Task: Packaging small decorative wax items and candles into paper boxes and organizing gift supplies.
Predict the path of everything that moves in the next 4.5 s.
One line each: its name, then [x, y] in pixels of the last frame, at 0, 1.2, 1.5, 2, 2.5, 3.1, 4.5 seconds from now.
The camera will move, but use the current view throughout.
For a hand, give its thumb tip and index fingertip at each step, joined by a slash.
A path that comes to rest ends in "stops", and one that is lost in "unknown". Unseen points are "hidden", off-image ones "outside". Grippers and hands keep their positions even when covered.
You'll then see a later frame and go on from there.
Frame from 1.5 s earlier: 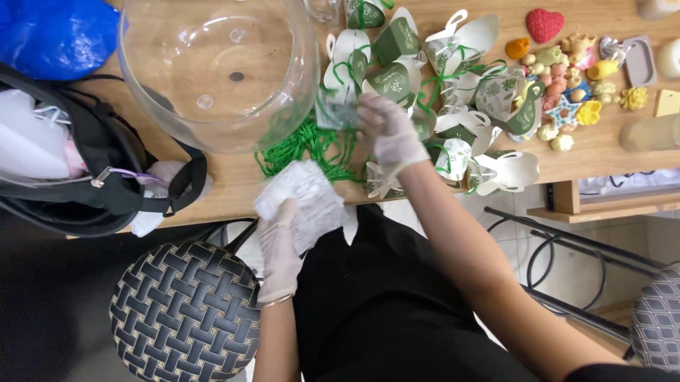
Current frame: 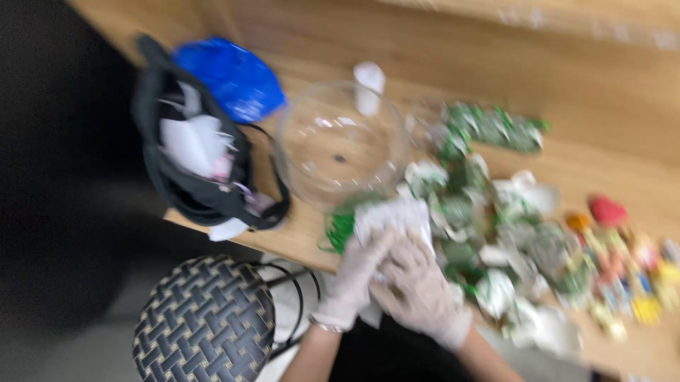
stack of printed plastic bags: [393, 223] [227, 130] [137, 79] [13, 22] outside outside hidden
left hand: [381, 232]/[391, 229] [228, 164]/[193, 136] [170, 116]/[147, 59] [49, 56]/outside outside outside [426, 262]/[407, 259]
right hand: [375, 287]/[373, 267] [232, 44]/[255, 73] outside outside outside outside [433, 324]/[440, 309]

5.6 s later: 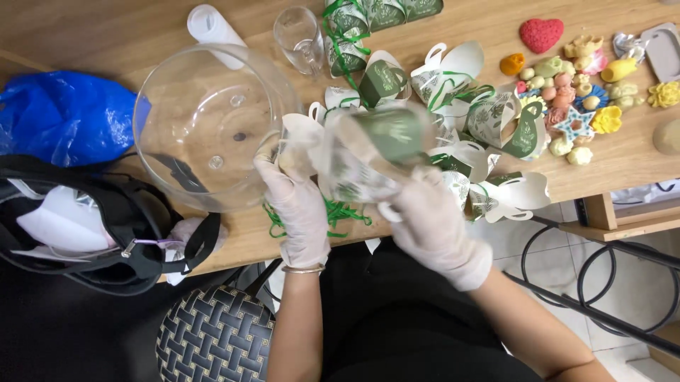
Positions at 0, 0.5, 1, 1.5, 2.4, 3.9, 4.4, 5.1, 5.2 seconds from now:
green and white paper box stack: [301, 143] [384, 169] [336, 194] [350, 201] [344, 193] [383, 202] [392, 194] [357, 207] [358, 206]
green leaf-print paper box: [374, 151] [399, 173] hidden hidden hidden hidden hidden hidden hidden
green leaf-print paper box: [452, 183] [452, 183] [452, 183] [425, 203] [432, 212] hidden hidden hidden hidden
green leaf-print paper box: [508, 124] [508, 124] [508, 124] [508, 124] [508, 124] [500, 137] [424, 193] hidden hidden
green leaf-print paper box: [508, 196] [508, 196] [508, 196] [508, 196] [508, 196] [508, 196] [508, 196] [508, 196] [470, 211]
left hand: [295, 155]/[273, 137] [380, 204]/[375, 173] [324, 208]/[329, 196] [332, 208]/[340, 198] [325, 198]/[326, 181] [365, 204]/[374, 198] [380, 195]/[388, 181] [342, 218]/[347, 204] [342, 215]/[350, 202]
right hand: [389, 204]/[388, 197] [374, 233]/[369, 215] [414, 234]/[401, 217] [430, 203]/[438, 175] [456, 193]/[452, 176] [521, 151]/[532, 138] [413, 231]/[414, 208] [482, 194]/[490, 160] [490, 196]/[486, 175]

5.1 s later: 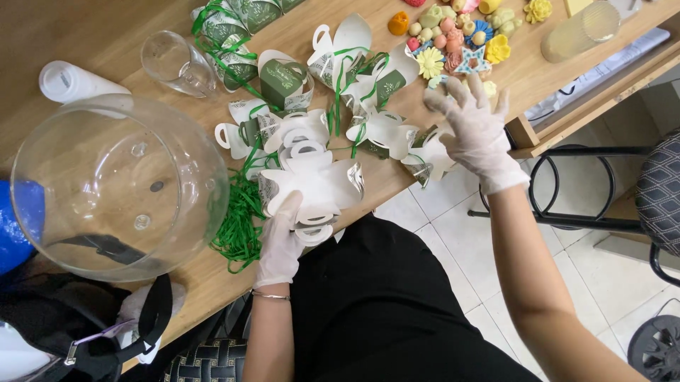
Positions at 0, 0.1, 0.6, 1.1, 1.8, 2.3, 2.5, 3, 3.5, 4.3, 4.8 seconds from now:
green and white paper box stack: [313, 189] [314, 188] [314, 173] [325, 173] [335, 175] [300, 172] [295, 176] [317, 166] [311, 174] [341, 170] [359, 153]
green leaf-print paper box: [430, 157] [426, 161] [452, 71] [429, 118] [350, 151] hidden hidden hidden hidden hidden hidden
green leaf-print paper box: [382, 135] [382, 135] [382, 135] [382, 135] [382, 135] [382, 135] [405, 111] [403, 93] [453, 117] [339, 170] hidden
green ribbon: hidden hidden hidden hidden hidden hidden hidden [390, 93] [406, 99] [430, 109] [430, 109]
left hand: [302, 205]/[304, 190] [301, 202]/[307, 188] [297, 182]/[310, 173] [316, 190]/[306, 169] [354, 206]/[340, 177] [296, 186]/[299, 176] [307, 204]/[293, 184] [291, 175]/[311, 167] [290, 182]/[297, 174] [337, 204]/[329, 175] [340, 174]/[349, 158]
right hand: [431, 139]/[428, 103] [439, 140]/[430, 121] [484, 51]/[491, 49] [428, 75]/[446, 62] [357, 110]/[373, 102] [381, 125]/[384, 98] [421, 143]/[415, 101] [441, 71]/[428, 68] [434, 78]/[429, 75] [360, 182]/[329, 159] [374, 190]/[352, 188]

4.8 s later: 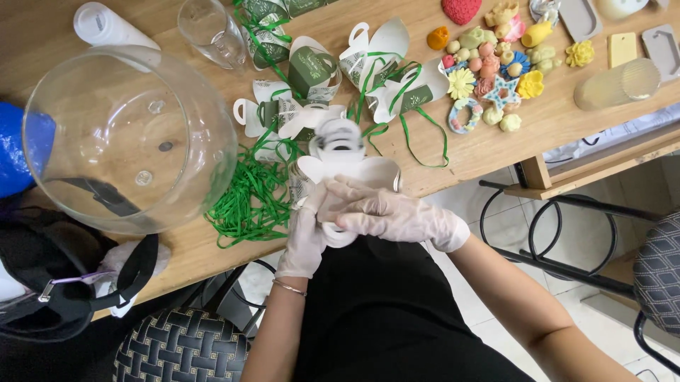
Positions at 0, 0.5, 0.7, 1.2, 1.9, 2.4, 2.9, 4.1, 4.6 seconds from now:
green and white paper box stack: [342, 180] [334, 178] [337, 173] [329, 162] [279, 180] [296, 181] [336, 142] [356, 164] [310, 190]
green leaf-print paper box: [409, 93] [407, 96] [437, 91] [408, 95] hidden hidden hidden hidden hidden
green leaf-print paper box: [373, 54] [373, 54] [373, 54] [373, 54] [373, 54] [389, 34] [382, 55] [357, 157] hidden
green leaf-print paper box: [310, 120] [310, 120] [310, 120] [310, 120] [310, 120] [310, 120] hidden hidden [340, 123]
left hand: [321, 197]/[334, 181] [323, 196]/[331, 186] [329, 196]/[333, 184] [333, 189]/[326, 156] [280, 209]/[281, 191] [279, 197]/[297, 187] [330, 165]/[320, 149] [349, 207]/[351, 193] [315, 217]/[311, 196]
right hand: [346, 221]/[328, 214] [429, 99]/[428, 83] [462, 57]/[455, 57] [414, 148]/[410, 128] [376, 98]/[368, 82] outside/[424, 7] [386, 124]/[389, 110] [368, 202]/[359, 190] [358, 117]/[343, 88]

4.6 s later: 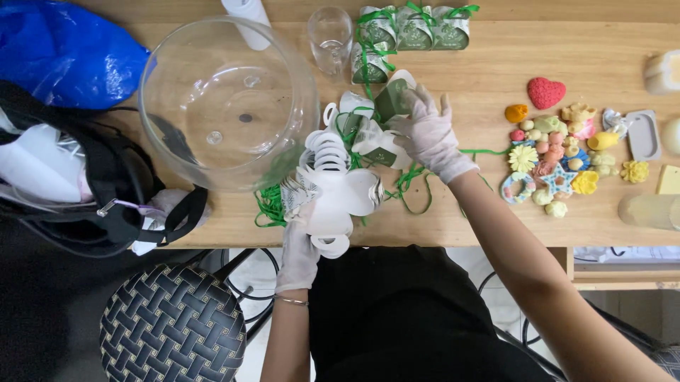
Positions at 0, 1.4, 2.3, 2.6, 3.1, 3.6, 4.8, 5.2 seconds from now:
green and white paper box stack: [329, 194] [366, 194] [337, 204] [350, 197] [377, 188] [343, 207] [340, 209] [358, 179]
green leaf-print paper box: [380, 145] [369, 193] hidden hidden hidden hidden hidden hidden
green leaf-print paper box: [395, 98] [395, 98] [396, 97] [464, 88] [383, 183] hidden hidden hidden
green leaf-print paper box: [348, 117] [348, 117] [348, 117] [348, 117] [348, 117] [348, 117] [451, 138] [484, 89]
left hand: [325, 221]/[328, 199] [369, 232]/[352, 187] [310, 223]/[316, 212] [327, 213]/[327, 199] [346, 199]/[365, 192] [341, 229]/[349, 216] [317, 216]/[333, 211] [334, 186]/[353, 187]
right hand: [396, 147]/[395, 117] [381, 168]/[402, 138] [389, 106]/[411, 114] [466, 109]/[480, 103] [407, 237]/[400, 219] [384, 245]/[378, 212] [487, 103]/[479, 107] [547, 108]/[540, 96]

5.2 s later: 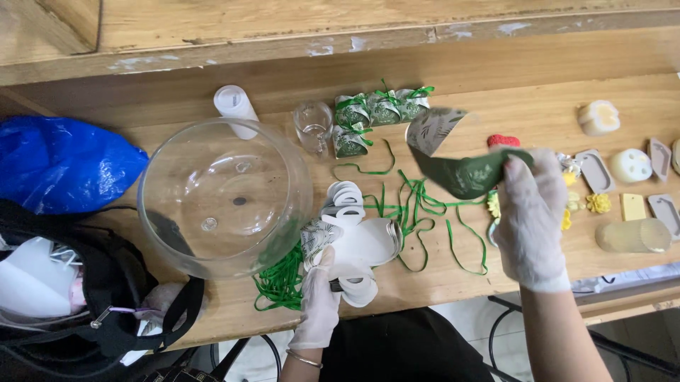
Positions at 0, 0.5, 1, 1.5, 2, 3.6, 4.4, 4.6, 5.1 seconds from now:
green and white paper box stack: [348, 244] [370, 238] [367, 230] [351, 241] [362, 247] [602, 146] hidden hidden outside
green leaf-print paper box: [457, 157] [387, 255] [382, 240] [353, 242] [360, 240] hidden hidden hidden hidden
left hand: [327, 253]/[344, 252] [341, 259]/[350, 239] [341, 252]/[356, 242] [340, 282]/[343, 246] [342, 252]/[337, 234] [397, 312]/[363, 219] outside outside outside
right hand: [506, 168]/[498, 159] [385, 296]/[375, 272] [356, 287]/[368, 272] [373, 271]/[386, 256] [397, 229]/[402, 221] [530, 239]/[601, 204] unknown

